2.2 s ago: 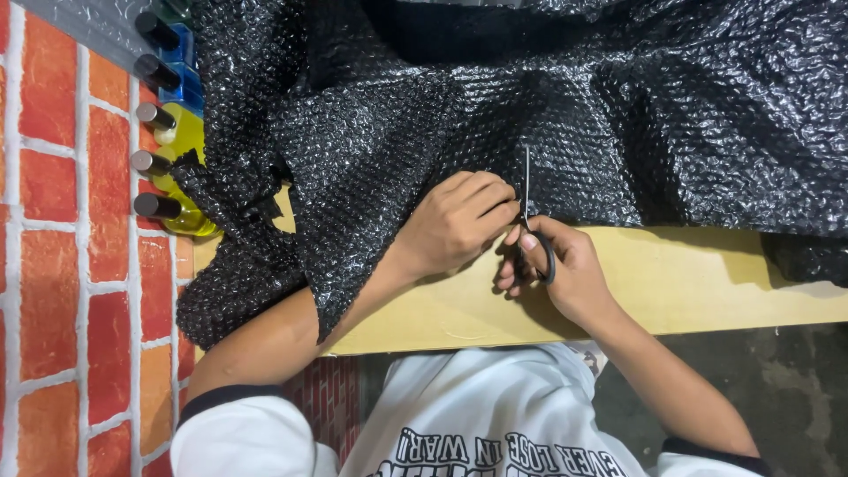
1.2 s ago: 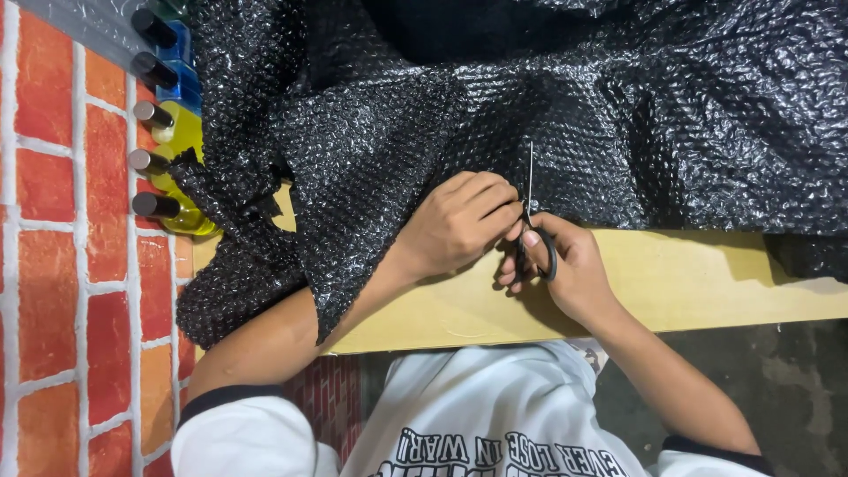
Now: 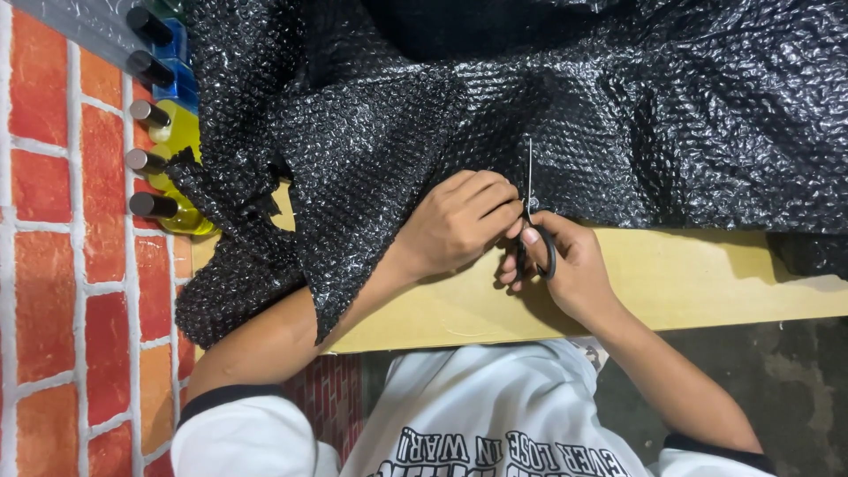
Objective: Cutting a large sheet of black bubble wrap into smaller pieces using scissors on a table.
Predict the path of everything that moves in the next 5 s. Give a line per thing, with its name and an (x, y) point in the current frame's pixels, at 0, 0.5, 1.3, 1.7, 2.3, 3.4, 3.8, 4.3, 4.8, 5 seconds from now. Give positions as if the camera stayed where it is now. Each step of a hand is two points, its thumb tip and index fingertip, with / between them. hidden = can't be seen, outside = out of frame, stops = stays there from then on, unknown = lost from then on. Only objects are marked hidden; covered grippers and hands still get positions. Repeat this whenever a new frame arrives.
black-handled scissors: (527, 217) (635, 308) (574, 128) (583, 139) (592, 156) (552, 230) (547, 231) (541, 224) (541, 216) (541, 213)
large black bubble wrap sheet: (566, 129) (561, 127) (584, 94) (588, 98) (574, 103) (569, 99) (567, 97) (564, 89) stops
left hand: (523, 222)/(519, 211) (510, 228)/(504, 178) (516, 181)/(533, 117) (514, 199)/(535, 115) (520, 195)/(539, 129) (522, 195)/(539, 119) (514, 157)/(537, 117) (510, 143)/(528, 99) (503, 132)/(530, 101) (507, 135)/(535, 105)
right hand: (521, 231)/(505, 239) (631, 323)/(612, 308) (562, 164)/(571, 104) (557, 180)/(565, 136) (585, 203)/(558, 171) (557, 241)/(533, 264) (545, 243)/(527, 260) (541, 244)/(523, 247) (537, 240)/(517, 242) (537, 235)/(516, 236)

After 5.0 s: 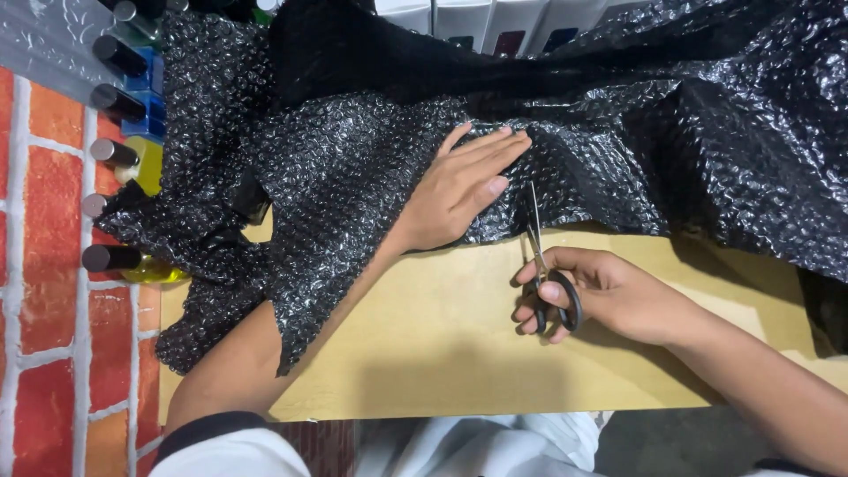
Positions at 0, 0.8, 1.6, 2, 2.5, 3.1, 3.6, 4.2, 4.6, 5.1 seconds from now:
black-handled scissors: (541, 262) (533, 252) (527, 244) (532, 244) (530, 244) (529, 245) (529, 243) (529, 243) (529, 241) (526, 248)
left hand: (501, 178)/(531, 145) (494, 207)/(535, 186) (487, 177)/(516, 145) (496, 182)/(519, 139) (489, 189)/(521, 153) stops
right hand: (536, 289)/(514, 286) (532, 284)/(505, 271) (531, 284)/(499, 260) (534, 278)/(505, 266) (533, 276)/(505, 264) (531, 275)/(506, 266) (532, 274)/(506, 267) (532, 272)/(505, 266) (534, 271)/(504, 263) (527, 284)/(501, 264)

